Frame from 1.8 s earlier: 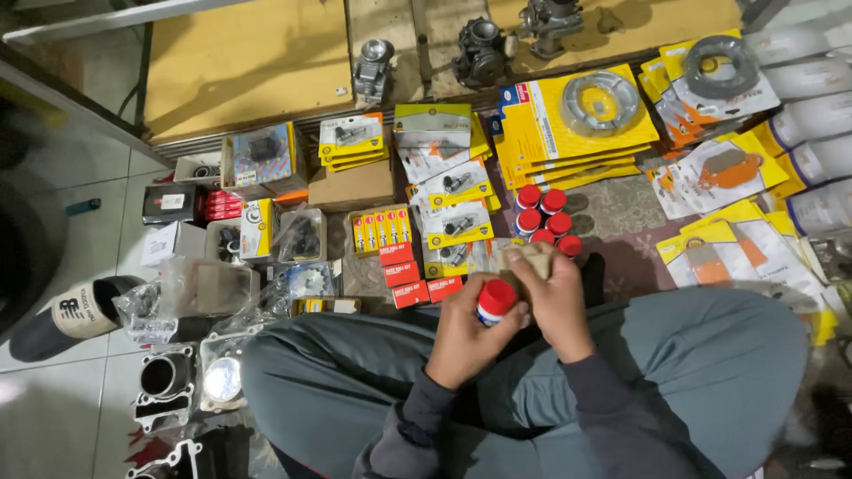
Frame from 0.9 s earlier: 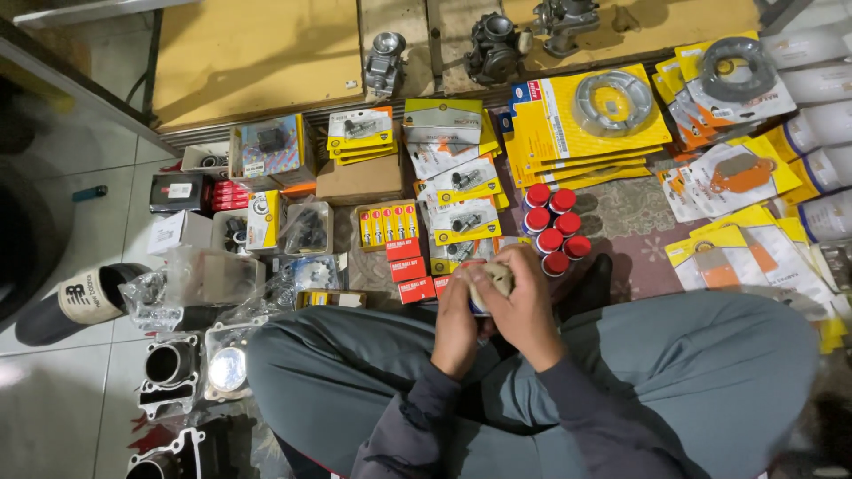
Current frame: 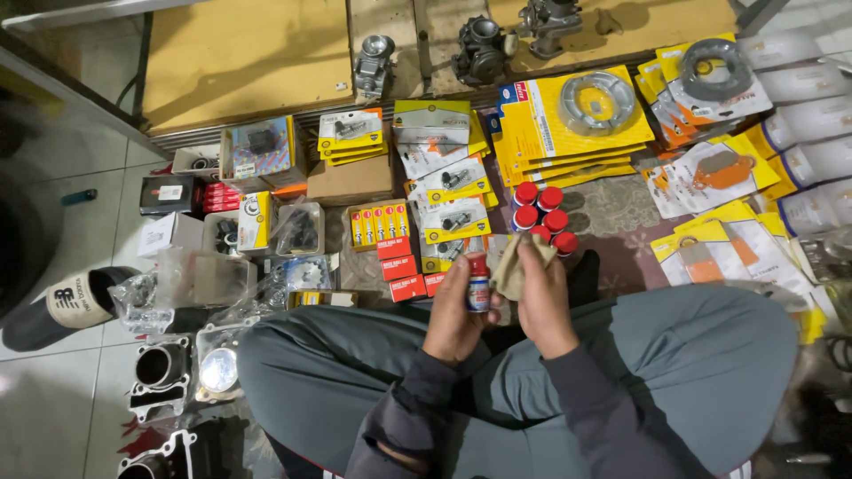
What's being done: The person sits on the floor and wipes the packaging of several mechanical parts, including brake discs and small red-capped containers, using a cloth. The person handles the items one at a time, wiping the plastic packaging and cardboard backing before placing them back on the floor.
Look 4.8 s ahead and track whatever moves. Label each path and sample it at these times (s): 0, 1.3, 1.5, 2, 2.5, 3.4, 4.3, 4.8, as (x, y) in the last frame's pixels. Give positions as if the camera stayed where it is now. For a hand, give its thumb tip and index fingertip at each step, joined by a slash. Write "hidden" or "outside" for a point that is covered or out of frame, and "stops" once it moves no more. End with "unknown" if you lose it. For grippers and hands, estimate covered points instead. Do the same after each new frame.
beige wiping cloth: (514, 266) (518, 265) (483, 273) (487, 276) (497, 271) (492, 272) stops
small red-capped container: (478, 285) (480, 282) (477, 281) (469, 279) (461, 276) hidden (461, 277) (466, 270)
left hand: (458, 261)/(483, 257) (448, 259)/(481, 257) (449, 258)/(476, 259) (455, 258)/(477, 262) (426, 262)/(458, 255) (457, 262)/(473, 256) (432, 261)/(459, 251) (462, 263)/(472, 250)
right hand: (529, 243)/(518, 244) (530, 238)/(516, 243) (468, 262)/(485, 271) (471, 264)/(485, 271) (514, 240)/(499, 244) (477, 257)/(488, 265) (490, 256)/(482, 267) (485, 258)/(480, 266)

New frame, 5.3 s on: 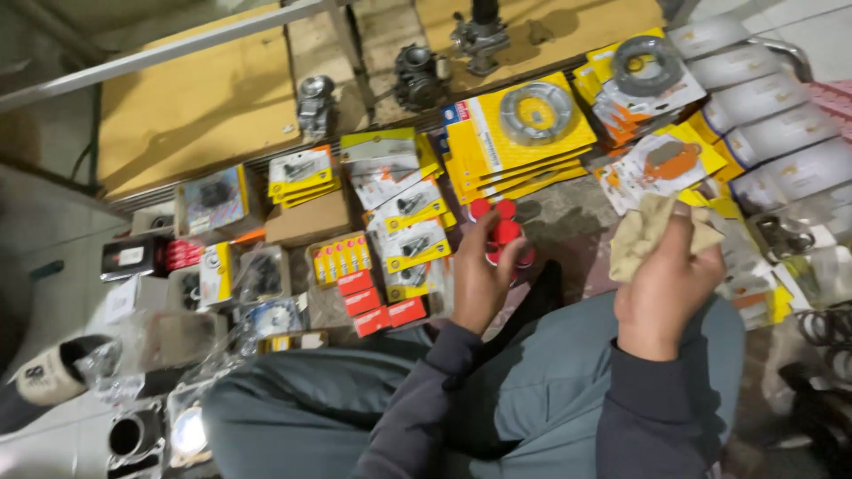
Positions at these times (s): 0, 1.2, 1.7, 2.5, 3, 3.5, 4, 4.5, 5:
beige wiping cloth: (650, 236) (584, 196) (632, 215) (609, 228) (576, 233) (460, 331) (509, 286) (531, 246) (395, 268)
small red-capped container: (506, 237) hidden (527, 209) stops
yellow brake shoe package: (523, 125) (523, 125) (523, 125) (520, 120) (435, 182) (382, 299) (426, 291) (408, 304) (421, 326)
left hand: (522, 242)/(494, 215) (546, 208)/(533, 195) (535, 161)/(535, 169) (505, 148)/(515, 153) (434, 222)/(424, 216) (352, 315)/(381, 294) (346, 313)/(382, 290) (395, 337)/(392, 301) (412, 347)/(403, 304)
right hand: (684, 206)/(666, 204) (595, 198)/(594, 170) (675, 198)/(662, 184) (641, 222)/(637, 208) (603, 218)/(605, 202) (445, 301)/(437, 288) (510, 254)/(491, 246) (533, 234)/(533, 208) (408, 281)/(372, 262)

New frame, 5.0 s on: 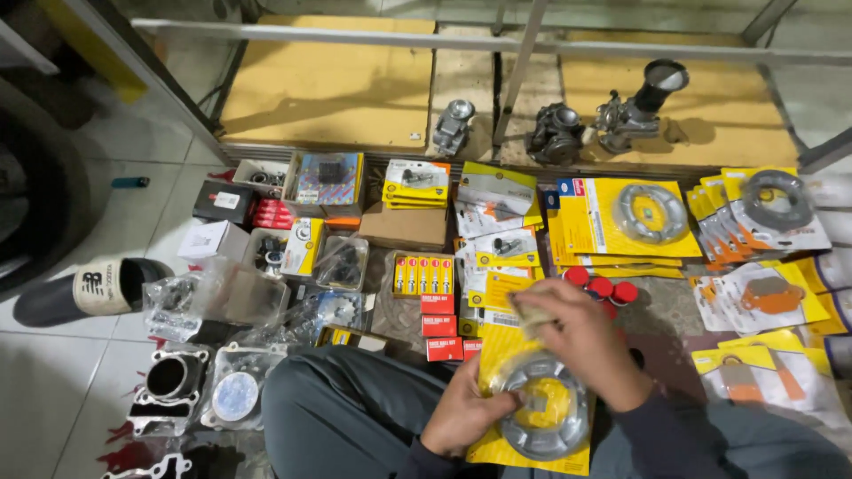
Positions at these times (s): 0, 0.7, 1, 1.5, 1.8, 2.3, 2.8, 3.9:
beige wiping cloth: (534, 315) (474, 384) (542, 375) (491, 398) (509, 354) (496, 388) (495, 376) (529, 341)
yellow brake shoe package: (535, 379) (510, 415) (516, 429) (515, 437) (520, 419) (516, 434) (525, 425) (538, 441)
left hand: (520, 398)/(517, 350) (490, 417)/(496, 366) (494, 420)/(496, 356) (456, 350)/(501, 356) (462, 361)/(489, 359) (459, 351)/(496, 350) (447, 387)/(482, 383) (494, 339)/(537, 328)
right hand: (541, 332)/(514, 302) (508, 397)/(485, 377) (556, 376)/(531, 361) (504, 417)/(493, 387) (521, 375)/(517, 351) (505, 405)/(493, 390) (506, 388)/(489, 374) (535, 368)/(538, 343)

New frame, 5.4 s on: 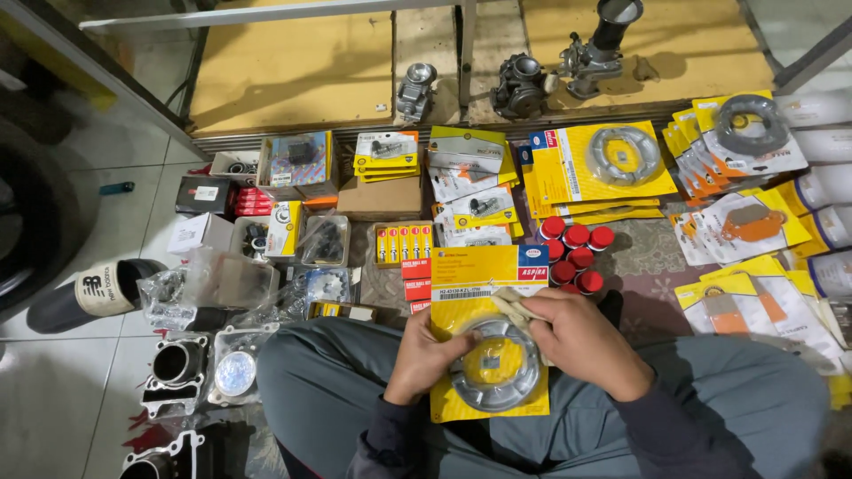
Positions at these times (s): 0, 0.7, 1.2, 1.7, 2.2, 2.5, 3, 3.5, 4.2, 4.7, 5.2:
beige wiping cloth: (518, 309) (483, 326) (534, 284) (497, 299) (479, 302) (518, 293) (513, 314) (521, 292) (484, 341) (491, 334) (476, 300)
yellow brake shoe package: (490, 334) (494, 322) (478, 304) (491, 304) (486, 301) (475, 300) (437, 279) (438, 265) (433, 261) (448, 262) (452, 289)
left hand: (478, 338)/(477, 308) (491, 342)/(491, 319) (475, 322)/(473, 302) (491, 330)/(487, 311) (491, 329)/(486, 311) (470, 316)/(469, 303) (436, 298)/(433, 290) (420, 291)/(433, 286) (424, 298)/(448, 307) (439, 302)/(454, 314) (430, 303)/(450, 293)
right hand: (534, 322)/(518, 309) (495, 330)/(480, 319) (552, 277)/(546, 256) (509, 302)/(502, 286) (493, 312)/(485, 290) (517, 297)/(511, 282) (512, 306)/(499, 306) (525, 296)/(514, 286) (501, 326)/(488, 319) (505, 326)/(479, 322) (485, 334)/(478, 312)

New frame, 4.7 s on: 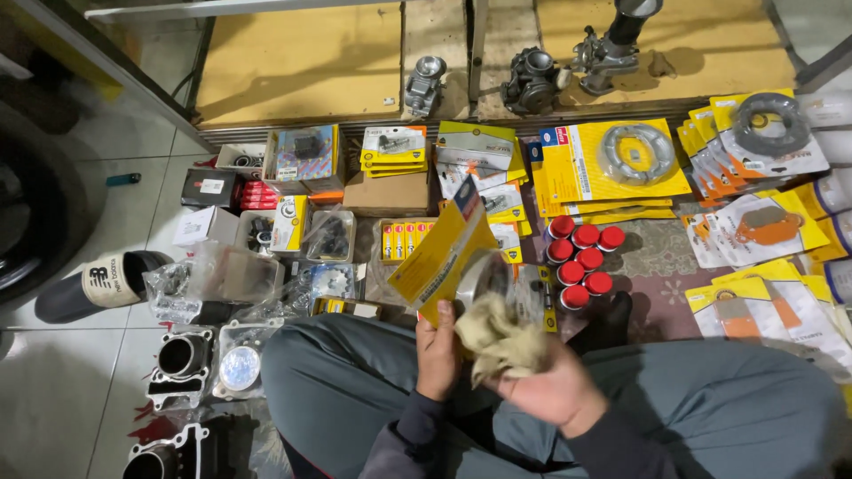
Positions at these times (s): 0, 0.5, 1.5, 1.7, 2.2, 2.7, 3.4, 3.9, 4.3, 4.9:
beige wiping cloth: (499, 339) (484, 304) (471, 329) (489, 330) (615, 333) (587, 377) (687, 446) (748, 444) (716, 219) (619, 365)
yellow brake shoe package: (455, 263) (460, 292) (476, 300) (454, 291) (512, 303) (519, 320) (688, 313) (836, 268) (646, 218) (511, 391)
left hand: (445, 305)/(461, 317) (437, 306)/(457, 296) (437, 303)/(457, 300) (416, 293)/(433, 295) (462, 291)/(477, 286) (450, 291)/(473, 287) (554, 370)/(521, 364) (544, 403)/(509, 396) (504, 344)/(509, 369) (466, 322)/(487, 326)
right hand: (513, 331)/(487, 327) (493, 339)/(486, 317) (469, 364)/(450, 334) (498, 362)/(476, 338) (647, 283)/(625, 274) (572, 309)/(556, 298) (780, 363)/(758, 323) outside (710, 234)/(692, 220) (572, 347)/(552, 336)

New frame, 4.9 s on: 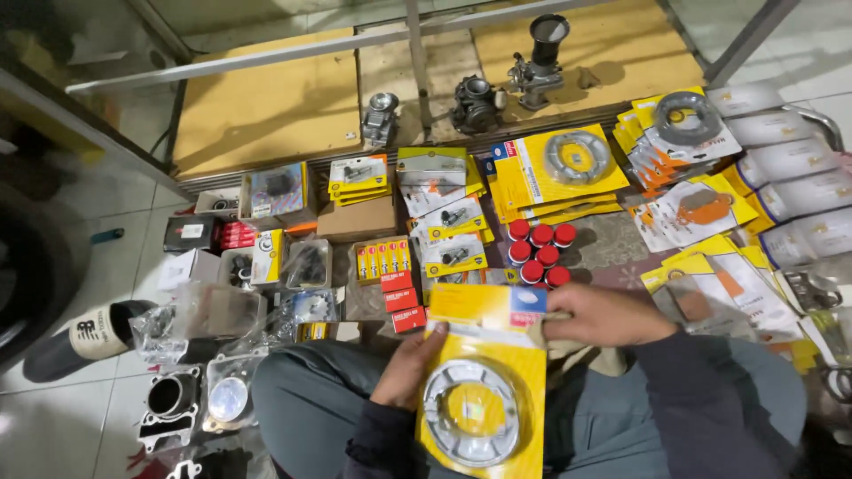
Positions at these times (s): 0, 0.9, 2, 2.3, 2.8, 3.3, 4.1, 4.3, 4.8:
beige wiping cloth: (583, 354) (635, 254) (645, 221) (664, 217) (544, 282) (531, 296) (454, 282) (464, 261) (451, 263)
yellow brake shoe package: (481, 383) (444, 292) (451, 307) stops
yellow brake shoe package: (563, 165) (563, 165) (584, 155) (622, 114) (445, 221) (389, 273) (441, 277) (434, 301) (440, 303)
left hand: (443, 327)/(464, 330) (394, 266)/(373, 257) (547, 175)/(538, 180) (611, 108)/(598, 111) (375, 217)/(383, 200) (412, 302)/(410, 287) (457, 334)/(444, 312) (458, 324)/(452, 308) (454, 321)/(451, 307)
right hand: (540, 340)/(522, 332) (672, 208)/(648, 203) (688, 193)/(662, 182) (702, 194)/(687, 187) (544, 226)/(525, 216) (536, 260)/(525, 268) (437, 342)/(438, 322) (462, 288)/(467, 273) (447, 296)/(448, 284)

